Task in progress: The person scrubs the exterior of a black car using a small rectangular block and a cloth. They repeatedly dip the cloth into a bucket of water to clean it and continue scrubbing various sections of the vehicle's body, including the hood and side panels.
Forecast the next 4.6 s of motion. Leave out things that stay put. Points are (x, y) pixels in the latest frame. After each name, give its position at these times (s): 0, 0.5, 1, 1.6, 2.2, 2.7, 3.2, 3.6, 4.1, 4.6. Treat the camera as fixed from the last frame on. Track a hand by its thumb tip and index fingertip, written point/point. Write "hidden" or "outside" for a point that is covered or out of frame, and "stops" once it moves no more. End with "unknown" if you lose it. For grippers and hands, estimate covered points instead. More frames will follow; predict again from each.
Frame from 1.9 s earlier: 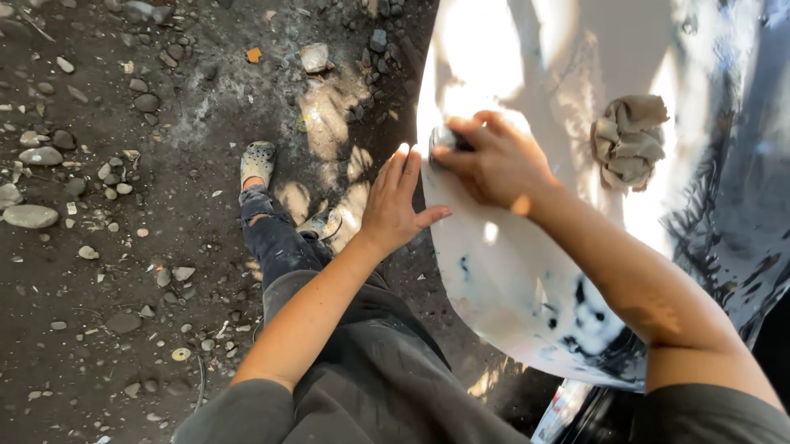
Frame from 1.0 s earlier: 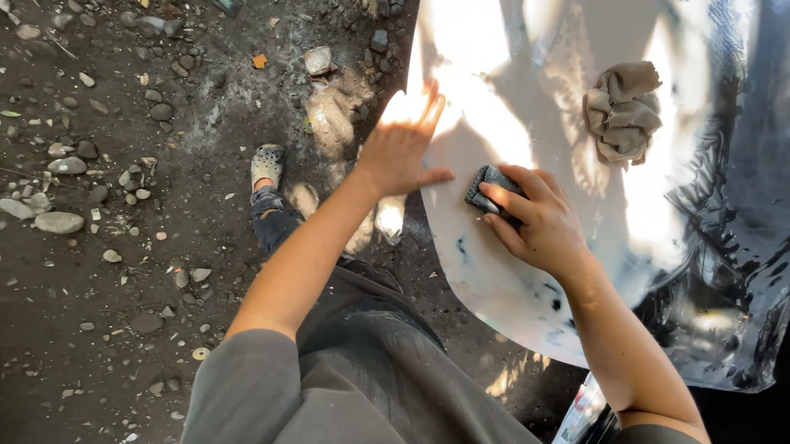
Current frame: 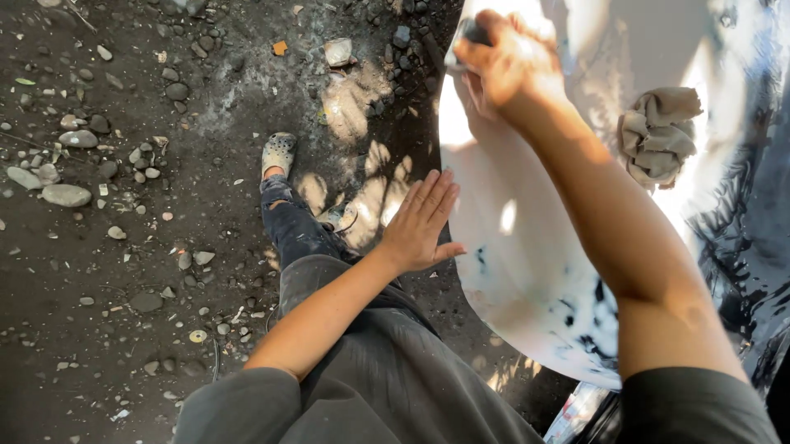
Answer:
black sanding block: (470, 39) (486, 160) (574, 371) outside (645, 443) (675, 433) (690, 433) outside (682, 433) (706, 423)
beige cloth: (658, 136) (658, 136) (658, 136) (744, 317) (748, 284) (772, 390) (711, 375) (765, 422) (601, 371) (660, 371)
left hand: (465, 251)/(452, 184) (461, 232)/(448, 169) (611, 158)/(658, 67) (735, 317)/(745, 322) (719, 277)/(730, 262) (742, 373)/(757, 364) (672, 358)/(690, 363) (725, 409)/(755, 419) (581, 354)/(565, 366) (617, 365)/(635, 365)
right hand: (470, 81)/(462, 64) (493, 181)/(478, 164) (556, 376)/(584, 365) outside outside/(653, 441) (669, 437)/(680, 430) (682, 438)/(696, 431) outside/(687, 442) (676, 439)/(686, 429) (698, 427)/(709, 417)

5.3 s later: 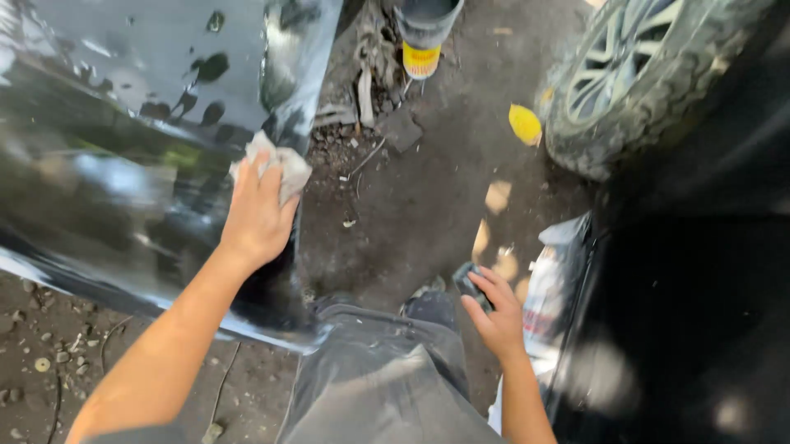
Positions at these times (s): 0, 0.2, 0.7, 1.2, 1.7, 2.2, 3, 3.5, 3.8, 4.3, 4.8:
black sanding block: (472, 284) (550, 224) (540, 42) outside outside outside outside outside outside outside outside
beige cloth: (276, 166) (307, 170) outside outside (418, 48) outside outside outside outside outside outside
left hand: (296, 198)/(280, 163) (320, 209)/(310, 173) (472, 15)/outside outside (421, 45)/(413, 48) outside outside outside outside outside outside
right hand: (467, 297)/(475, 274) (543, 238)/(551, 216) (537, 54)/(543, 33) outside outside outside outside outside outside outside outside

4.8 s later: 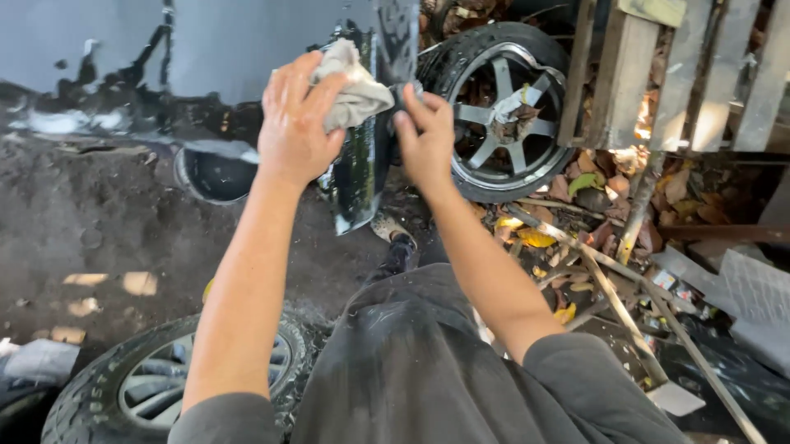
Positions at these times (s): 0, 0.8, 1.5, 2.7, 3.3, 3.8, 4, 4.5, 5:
black sanding block: (407, 105) (406, 94) (404, 119) (404, 146) (411, 101) (412, 125) (410, 134) (427, 32) (414, 40)
beige cloth: (351, 86) (351, 87) (351, 89) (354, 95) (357, 84) (356, 90) (357, 91) (360, 98) outside
left hand: (336, 134)/(341, 86) (338, 128)/(342, 78) (342, 132)/(346, 79) (342, 135)/(344, 86) (344, 133)/(347, 87) (348, 130)/(348, 83) (345, 131)/(348, 83) (377, 151)/(355, 92) (365, 30)/outside
right hand: (396, 127)/(401, 98) (398, 117)/(409, 89) (401, 131)/(411, 101) (399, 172)/(401, 144) (405, 124)/(418, 101) (404, 134)/(417, 111) (403, 139)/(416, 116) (417, 62)/(425, 35) (407, 69)/(412, 43)

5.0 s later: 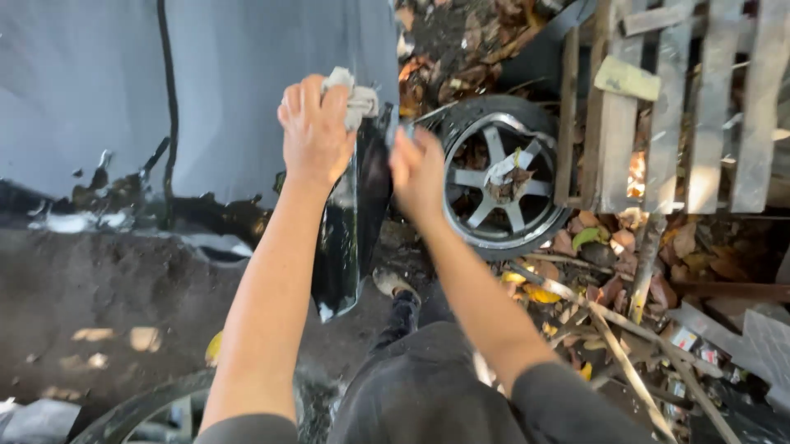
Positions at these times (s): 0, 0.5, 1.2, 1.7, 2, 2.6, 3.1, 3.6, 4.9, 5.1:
black sanding block: (397, 133) (404, 127) (409, 149) (410, 94) (408, 89) (410, 95) (409, 147) (408, 115) (422, 163) (432, 189)
beige cloth: (349, 97) (351, 96) (356, 104) (354, 98) (354, 98) (356, 104) (354, 106) (353, 104) (340, 88) (299, 114)
left hand: (350, 129)/(343, 88) (354, 138)/(350, 99) (356, 140)/(348, 96) (356, 136)/(349, 92) (356, 132)/(348, 94) (364, 143)/(352, 99) (356, 142)/(347, 98) (356, 140)/(348, 100) (356, 126)/(330, 87) (324, 135)/(284, 114)
right hand: (391, 157)/(395, 136) (397, 150)/(402, 128) (399, 149)/(411, 131) (399, 115)/(410, 97) (402, 111)/(411, 94) (408, 121)/(412, 102) (401, 152)/(408, 135) (398, 123)/(410, 106) (423, 177)/(426, 147) (430, 184)/(430, 154)

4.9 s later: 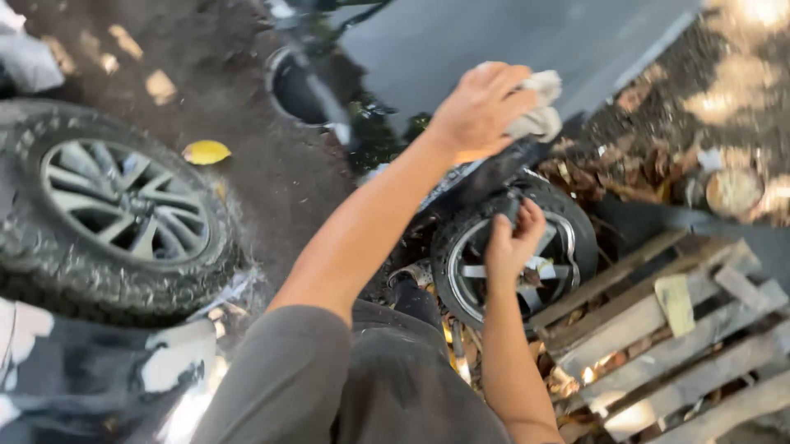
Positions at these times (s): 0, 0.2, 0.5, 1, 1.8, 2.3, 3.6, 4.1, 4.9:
black sanding block: (510, 210) (502, 231) (445, 231) (367, 231) (388, 267) (445, 318) outside outside outside
beige cloth: (535, 106) (521, 93) (336, 102) (333, 106) (316, 103) (417, 228) (787, 86) (641, 42) hidden
dark water bucket: (300, 86) (300, 86) (300, 86) (300, 86) (312, 113) (409, 239) outside (656, 43) hidden
left hand: (509, 140)/(532, 99) (494, 126)/(490, 84) (296, 110)/(271, 85) (306, 90)/(299, 86) (336, 117)/(327, 115) (410, 248)/(399, 244) outside (706, 14)/(691, 27) (644, 3)/(635, 18)
right hand: (499, 218)/(526, 203) (496, 228)/(519, 209) (445, 235)/(458, 223) (348, 204)/(363, 197) (369, 250)/(388, 249) (456, 322)/(476, 324) outside outside outside

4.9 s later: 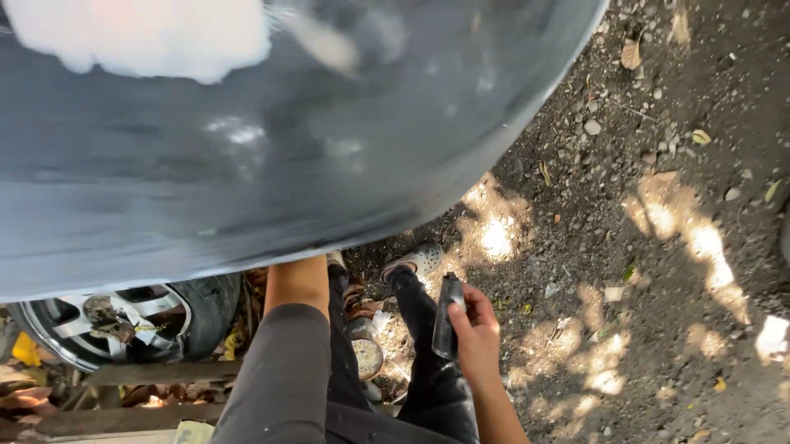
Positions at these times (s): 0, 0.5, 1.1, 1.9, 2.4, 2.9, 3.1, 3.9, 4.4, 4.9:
black sanding block: (448, 316) (488, 306) (287, 305) (189, 426) (191, 437) stops
beige cloth: hidden hidden (316, 153) (316, 153) (316, 153) (316, 153) (316, 153) (316, 153) (316, 153) (333, 151)
grey sandpaper sheet: hidden hidden hidden outside outside outside outside (294, 345) (341, 276) (318, 294)
brown rectangular block: hidden hidden outside outside outside (239, 427) (258, 405) hidden hidden hidden
left hand: (378, 189)/(371, 192) (363, 118)/(361, 122) (256, 285)/(263, 265) outside outside outside outside/(257, 436) (296, 343)/(298, 328) (329, 278)/(335, 269) (308, 297)/(308, 287)
right hand: (455, 308)/(460, 288) (481, 317)/(485, 269) (250, 357)/(228, 317) outside outside outside outside (322, 345)/(286, 339) (322, 176)/(300, 159) (334, 150)/(339, 134)

